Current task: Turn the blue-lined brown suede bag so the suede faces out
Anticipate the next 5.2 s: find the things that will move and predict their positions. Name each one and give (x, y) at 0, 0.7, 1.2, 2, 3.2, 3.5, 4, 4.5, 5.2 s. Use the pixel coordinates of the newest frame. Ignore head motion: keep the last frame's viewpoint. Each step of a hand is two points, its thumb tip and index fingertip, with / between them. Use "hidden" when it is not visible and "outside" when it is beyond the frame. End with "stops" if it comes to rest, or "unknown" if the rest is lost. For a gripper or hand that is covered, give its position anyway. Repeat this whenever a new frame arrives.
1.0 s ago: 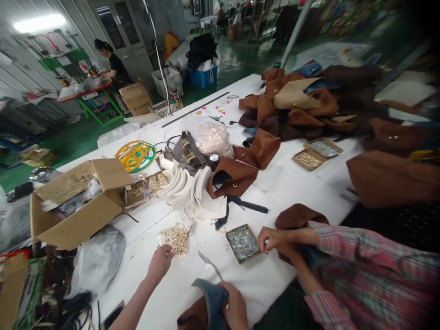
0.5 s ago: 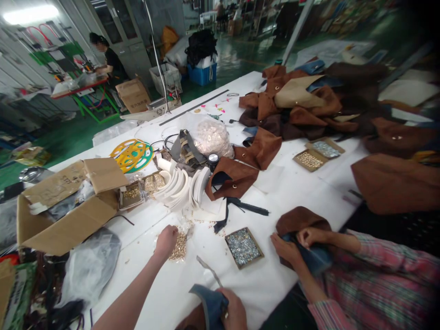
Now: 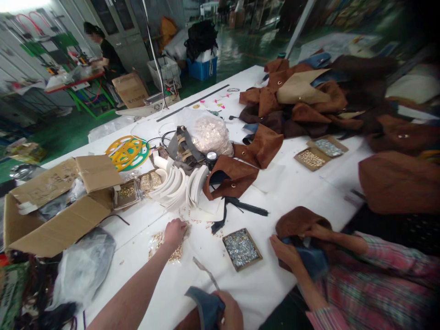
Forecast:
blue-lined brown suede bag: (201, 312) outside outside outside outside outside outside (213, 316) (217, 323)
left hand: (183, 228)/(185, 229) (187, 230)/(191, 230) (203, 318)/(205, 316) outside (209, 310)/(213, 325) (212, 305)/(212, 321) (219, 303)/(216, 317) (202, 306)/(195, 285) (213, 319)/(219, 294)
right hand: (219, 317)/(212, 295) (214, 323)/(208, 312) outside/(202, 329) outside outside/(215, 310) outside/(216, 308) (229, 329)/(222, 306) (238, 305)/(241, 292) (262, 328)/(260, 315)

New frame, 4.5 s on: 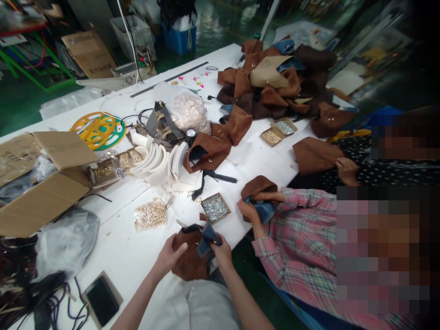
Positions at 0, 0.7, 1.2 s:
left hand: (185, 245)/(179, 236) (193, 252)/(197, 236) (200, 249)/(199, 226)
right hand: (212, 242)/(215, 236) (226, 248)/(226, 243) (211, 239)/(207, 239)

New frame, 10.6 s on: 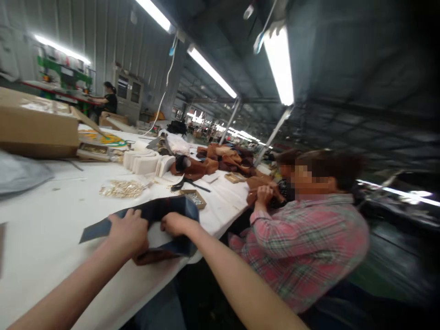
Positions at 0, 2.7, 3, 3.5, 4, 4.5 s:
blue-lined brown suede bag: (155, 231) hidden (153, 257) (152, 252) (154, 254) (155, 256)

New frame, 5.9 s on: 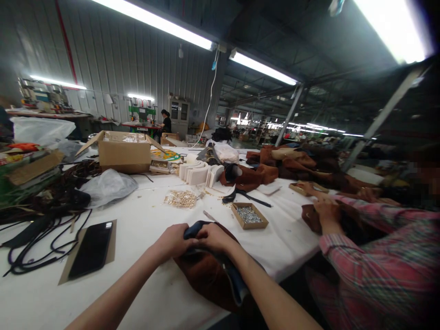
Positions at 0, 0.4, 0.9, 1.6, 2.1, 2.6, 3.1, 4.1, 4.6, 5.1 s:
blue-lined brown suede bag: (210, 269) (212, 268) (211, 266) (212, 268) (208, 270) (212, 272) (218, 296) (216, 286) (218, 280) (221, 283)
left hand: (196, 242)/(190, 238) (185, 240)/(187, 235) (185, 241)/(186, 236) (183, 243)/(186, 238) (184, 245)/(187, 241) (184, 249)/(184, 243) (189, 253)/(191, 243) (192, 248)/(196, 240) (206, 233)/(211, 199) (210, 252)/(217, 230)
right hand: (196, 245)/(196, 246) (197, 244)/(196, 244) (196, 244)/(195, 244) (200, 238)/(198, 238) (199, 233)/(195, 235) (202, 242)/(195, 237) unknown

